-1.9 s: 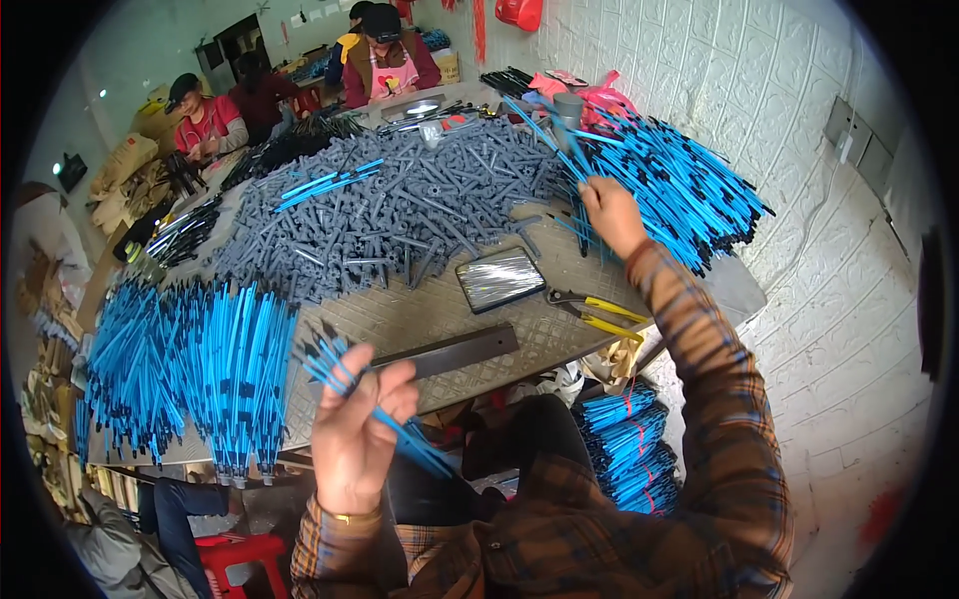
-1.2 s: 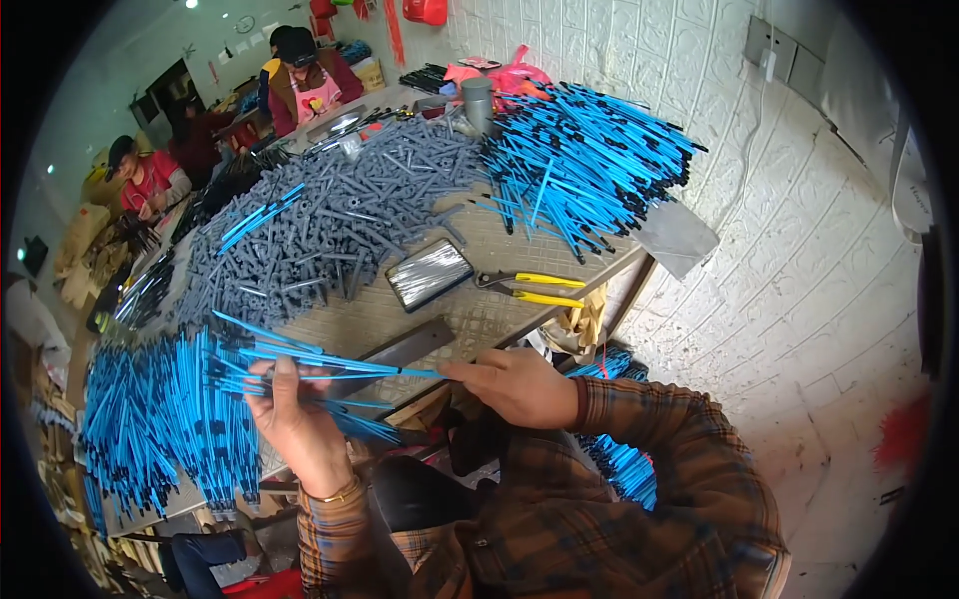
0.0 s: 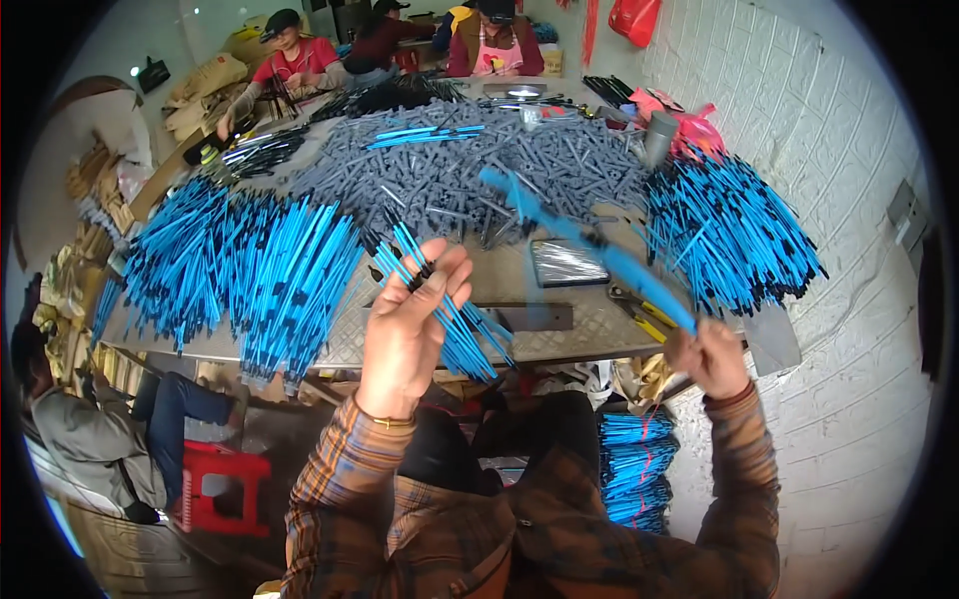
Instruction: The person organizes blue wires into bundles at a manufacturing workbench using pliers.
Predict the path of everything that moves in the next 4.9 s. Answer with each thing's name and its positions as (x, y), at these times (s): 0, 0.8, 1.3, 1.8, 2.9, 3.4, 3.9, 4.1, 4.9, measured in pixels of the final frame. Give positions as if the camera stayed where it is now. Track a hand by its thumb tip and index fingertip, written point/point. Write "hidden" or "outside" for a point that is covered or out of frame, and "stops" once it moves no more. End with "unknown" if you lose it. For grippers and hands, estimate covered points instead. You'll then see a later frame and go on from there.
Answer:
bundle of blue ribs with black joints: (439, 304) (487, 370) (456, 375) (456, 351) (490, 356) (489, 389) (440, 338) (427, 340) (367, 421)
blue ribs with black tips: hidden hidden (755, 189) (665, 124) (518, 333) hidden hidden hidden hidden
blue ribs with black tips: hidden hidden hidden hidden hidden (756, 231) (541, 284) (498, 331) hidden
left hand: (437, 275)/(442, 243) (457, 383)/(481, 364) (455, 393)/(475, 363) (456, 328)/(458, 285) (415, 333)/(411, 317) (490, 406)/(503, 377) (448, 314)/(457, 291) (437, 316)/(442, 304) (366, 446)/(376, 440)
right hand: (702, 314)/(690, 348) (746, 231)/(748, 230) (752, 193)/(754, 201) (703, 194)/(708, 209) (664, 354)/(662, 319) (761, 254)/(765, 242) (641, 357)/(636, 342) (568, 394)/(566, 377) (489, 442)/(475, 416)

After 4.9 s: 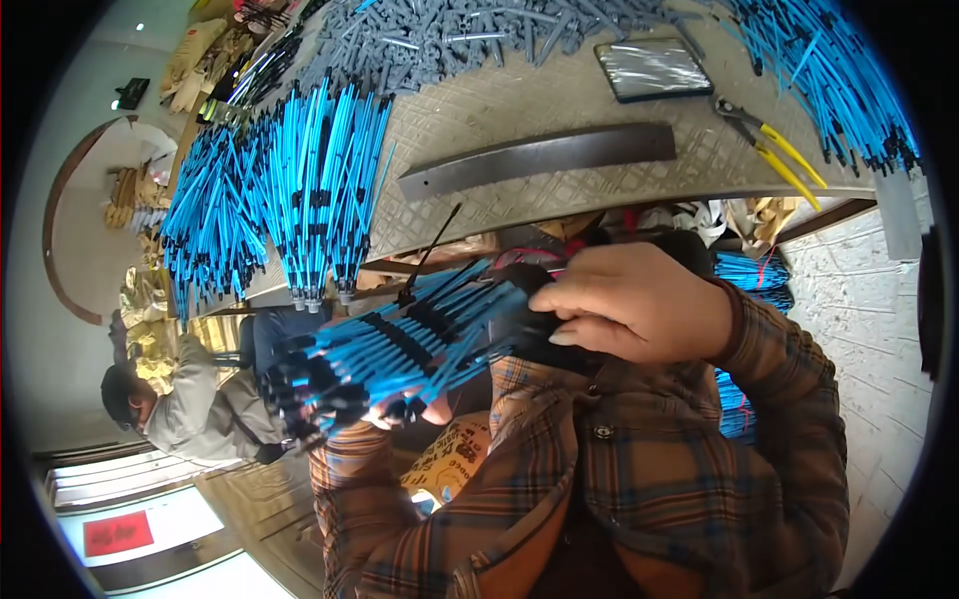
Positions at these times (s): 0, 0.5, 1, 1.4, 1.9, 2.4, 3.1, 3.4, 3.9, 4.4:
bundle of blue ribs with black joints: (397, 344) (429, 356) (449, 392) (429, 393) (431, 424) (462, 324) (512, 232) (502, 221) (507, 210) (511, 214)
thin silver wire: hidden hidden hidden hidden hidden hidden hidden (639, 61) (592, 61) (510, 167)
left hand: (398, 379)/(414, 365) (445, 386)/(494, 400) (384, 340)/(435, 349) (425, 434)/(472, 422) (505, 502)/(544, 474) (437, 390)/(467, 338) (539, 266)/(553, 246) (532, 262)/(544, 239) (531, 222)/(536, 196) (530, 223)/(535, 200)
right hand: (568, 340)/(546, 305) (526, 376)/(517, 352) (537, 297)/(494, 247) (573, 367)/(509, 307) (571, 413)/(512, 335) (541, 248)/(467, 269) (650, 69)/(655, 61) (652, 69)/(656, 63) (601, 72)/(605, 71) (552, 176)/(527, 158)

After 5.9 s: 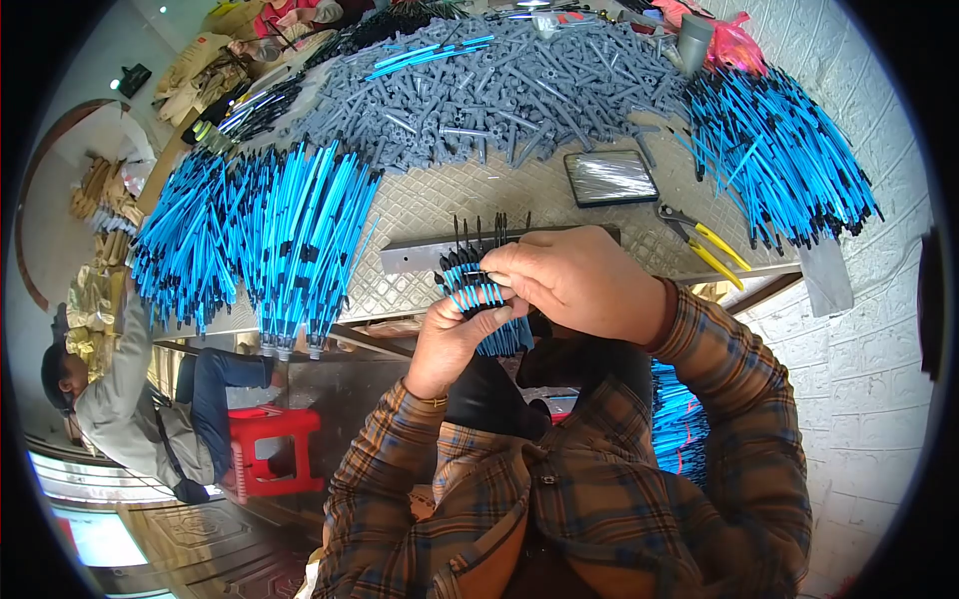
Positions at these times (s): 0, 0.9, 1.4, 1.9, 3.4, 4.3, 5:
thin silver wire: (482, 274) (474, 292) (472, 291) (457, 288) hidden (461, 276) (472, 278)
thin silver wire: hidden hidden hidden hidden hidden (596, 158) (524, 261)
left hand: (506, 313)/(514, 294) (499, 325)/(515, 304) (500, 327)/(511, 306) (506, 324)/(515, 307) (487, 315)/(492, 292) (488, 315)/(499, 299) (496, 312)/(507, 299)
right hand: (514, 286)/(498, 267) (510, 299)/(490, 282) (503, 303)/(493, 285) (503, 306)/(480, 281) (454, 298)/(463, 284) (610, 163)/(607, 157) (561, 274)/(536, 258)

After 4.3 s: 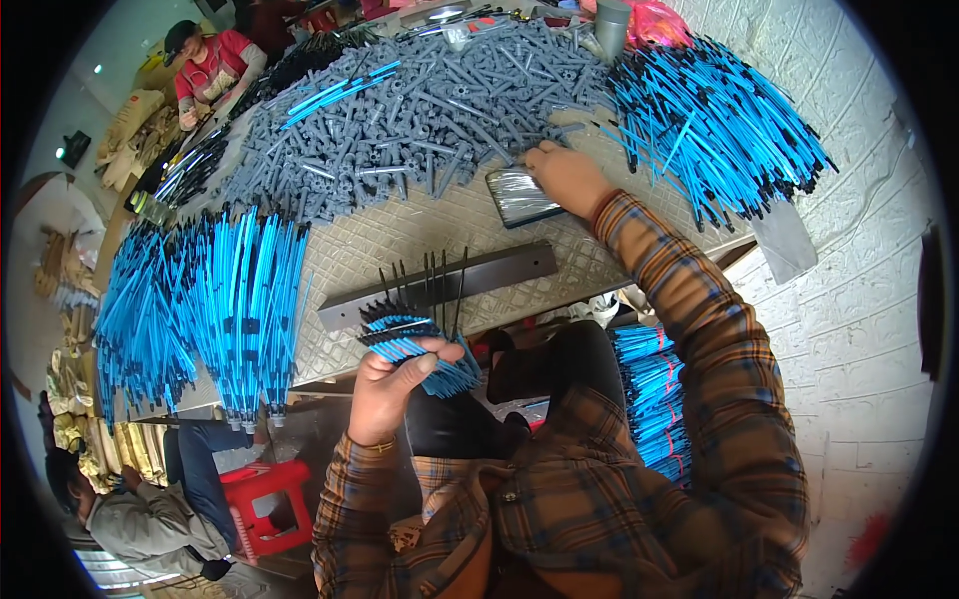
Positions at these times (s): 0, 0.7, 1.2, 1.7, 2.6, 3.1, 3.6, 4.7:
thin silver wire: (397, 326) (408, 327) (410, 329) (413, 335) (416, 347) (424, 350) hidden (431, 352)
thin silver wire: (524, 169) (452, 307) (447, 305) (445, 310) (445, 318) (433, 318) (422, 323) (422, 322)
left hand: (431, 360)/(439, 342) (439, 356)/(448, 341) (439, 359)/(450, 345) (442, 361)/(451, 346) (451, 368)/(461, 351) (450, 371)/(459, 354) unknown
right hand: (540, 172)/(536, 166) (492, 314)/(464, 301) (486, 312)/(460, 302) (485, 316)/(461, 306) (490, 329)/(469, 315) (481, 331)/(449, 310) (456, 338)/(427, 316) (452, 339)/(426, 318)

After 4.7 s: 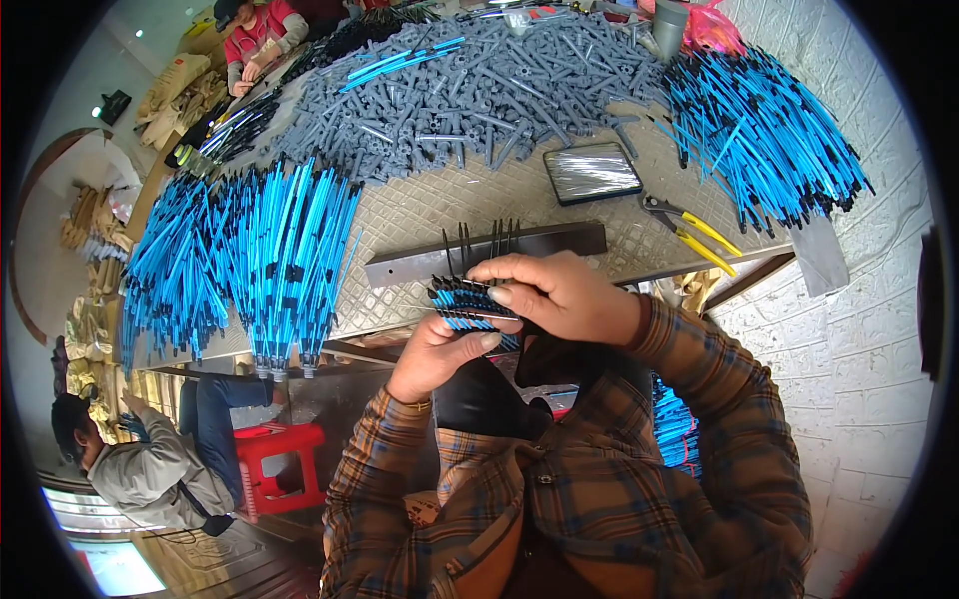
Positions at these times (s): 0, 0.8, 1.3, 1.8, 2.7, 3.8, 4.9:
thin silver wire: (477, 314) (478, 320) (477, 325) (478, 330) (477, 332) (460, 303) (461, 307)
thin silver wire: (474, 282) (470, 286) (469, 293) (460, 297) (451, 300) hidden (467, 282)
right hand: (502, 301)/(477, 278) (512, 304)/(478, 279) (506, 305)/(477, 289) (499, 311)/(474, 288) (485, 309)/(458, 291) (460, 270)/(443, 261) (585, 161)/(587, 153)

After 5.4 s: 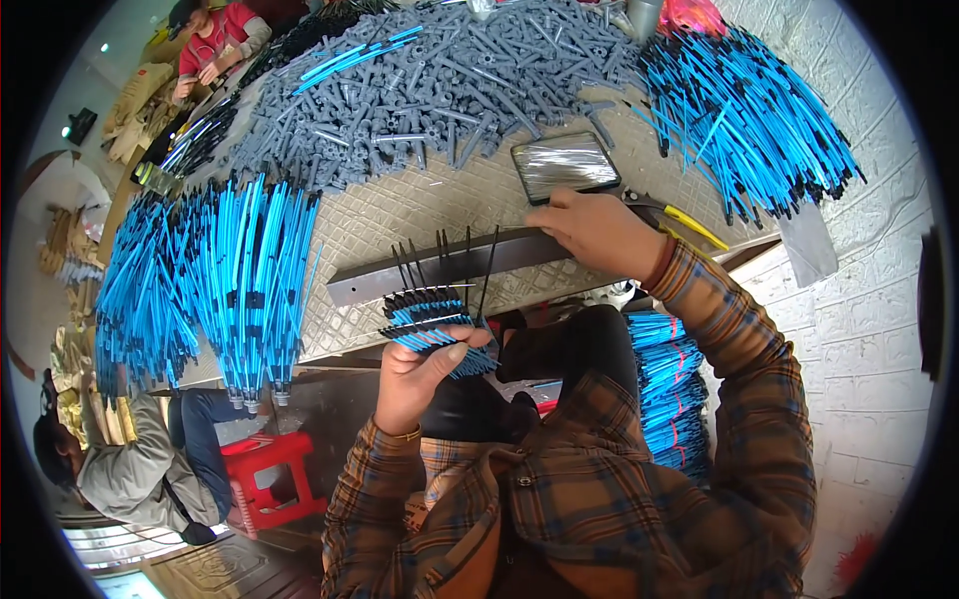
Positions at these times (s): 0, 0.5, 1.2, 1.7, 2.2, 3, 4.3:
bundle of blue ribs with black joints: (437, 325) (436, 325) (436, 324) (436, 326) (431, 326) (423, 326) (461, 453)
thin silver wire: (423, 322) (421, 322) (423, 321) (425, 322) (419, 315) (407, 305) hidden
thin silver wire: (435, 288) (434, 288) (435, 289) (430, 289) (421, 286) (406, 281) hidden
thin silver wire: (518, 228) (512, 228) (488, 226) (463, 229) (450, 230) (419, 237) hidden
right hand: (556, 233)/(543, 224) (548, 234)/(533, 224) (523, 233)/(506, 225) (497, 231)/(478, 227) (482, 232)/(466, 228) (426, 239)/(417, 238) (504, 426)/(481, 419)

